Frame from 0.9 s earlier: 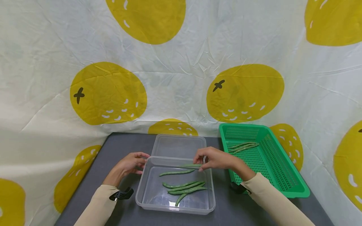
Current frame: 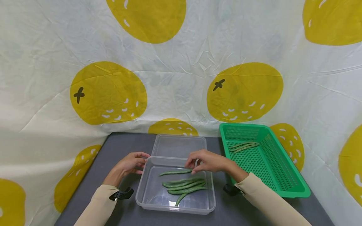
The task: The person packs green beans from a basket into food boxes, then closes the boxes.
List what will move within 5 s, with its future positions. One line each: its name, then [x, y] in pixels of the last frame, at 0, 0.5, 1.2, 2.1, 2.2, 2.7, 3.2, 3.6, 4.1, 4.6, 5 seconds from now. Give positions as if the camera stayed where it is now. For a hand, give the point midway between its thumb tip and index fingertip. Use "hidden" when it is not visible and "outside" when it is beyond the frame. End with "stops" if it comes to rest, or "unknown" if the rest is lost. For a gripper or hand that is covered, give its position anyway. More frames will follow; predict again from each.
green bean: [247, 148] [247, 148] [247, 148] [247, 148] [247, 148] [247, 148] [247, 148] [247, 149] [249, 153] [251, 157] [250, 160]
right hand: [193, 172] [201, 170] [217, 162] [233, 151] [234, 150] [242, 149] [245, 150] [246, 152] [250, 154] [251, 157] [251, 159]

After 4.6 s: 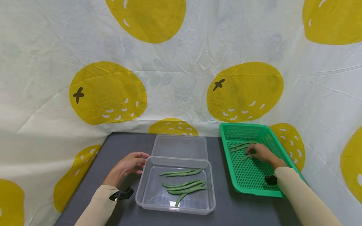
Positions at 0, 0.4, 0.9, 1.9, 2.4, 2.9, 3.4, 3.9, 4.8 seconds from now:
green bean: [251, 155] [249, 158] [247, 158] [246, 153] [244, 151] [239, 150] [231, 148] [221, 150] [207, 155]
right hand: [252, 157] [251, 159] [250, 158] [250, 154] [247, 153] [244, 152] [237, 152] [228, 153] [213, 158]

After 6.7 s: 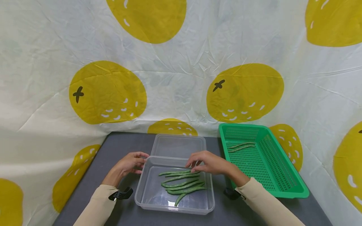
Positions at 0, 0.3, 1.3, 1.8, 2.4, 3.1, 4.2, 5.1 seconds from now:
green bean: [242, 148] [242, 148] [242, 148] [242, 148] [242, 148] [242, 148] [244, 151] [244, 157]
right hand: [193, 172] [198, 170] [220, 159] [230, 150] [238, 146] [243, 148] [246, 154] [249, 158]

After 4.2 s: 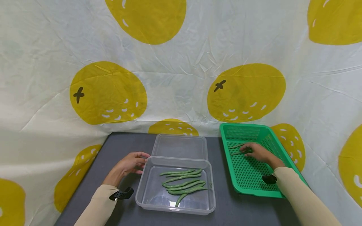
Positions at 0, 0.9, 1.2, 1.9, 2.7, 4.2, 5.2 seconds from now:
green bean: [244, 152] [244, 158] [245, 157] [246, 155] [243, 153] [224, 151] [207, 156]
right hand: [247, 154] [250, 158] [250, 157] [251, 156] [247, 153] [231, 154] [213, 159]

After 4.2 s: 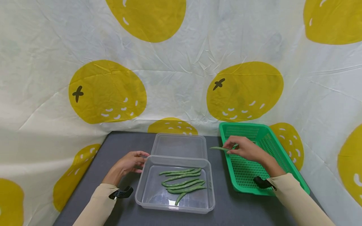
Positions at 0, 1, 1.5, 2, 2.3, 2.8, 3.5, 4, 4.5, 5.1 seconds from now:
green bean: [223, 149] [206, 154] [196, 159] [188, 165] [186, 168] [185, 180] stops
right hand: [230, 152] [212, 157] [204, 162] [196, 168] [191, 171] [188, 170] [200, 166] [211, 159] [222, 152] [235, 145]

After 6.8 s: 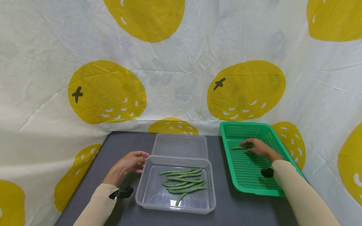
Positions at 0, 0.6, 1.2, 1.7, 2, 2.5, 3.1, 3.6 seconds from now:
green bean: [245, 148] [245, 154] [246, 150] [243, 144] [239, 141] [228, 144] [211, 151] [194, 161]
right hand: [247, 149] [249, 155] [252, 151] [248, 146] [245, 144] [234, 146] [217, 154] [202, 164]

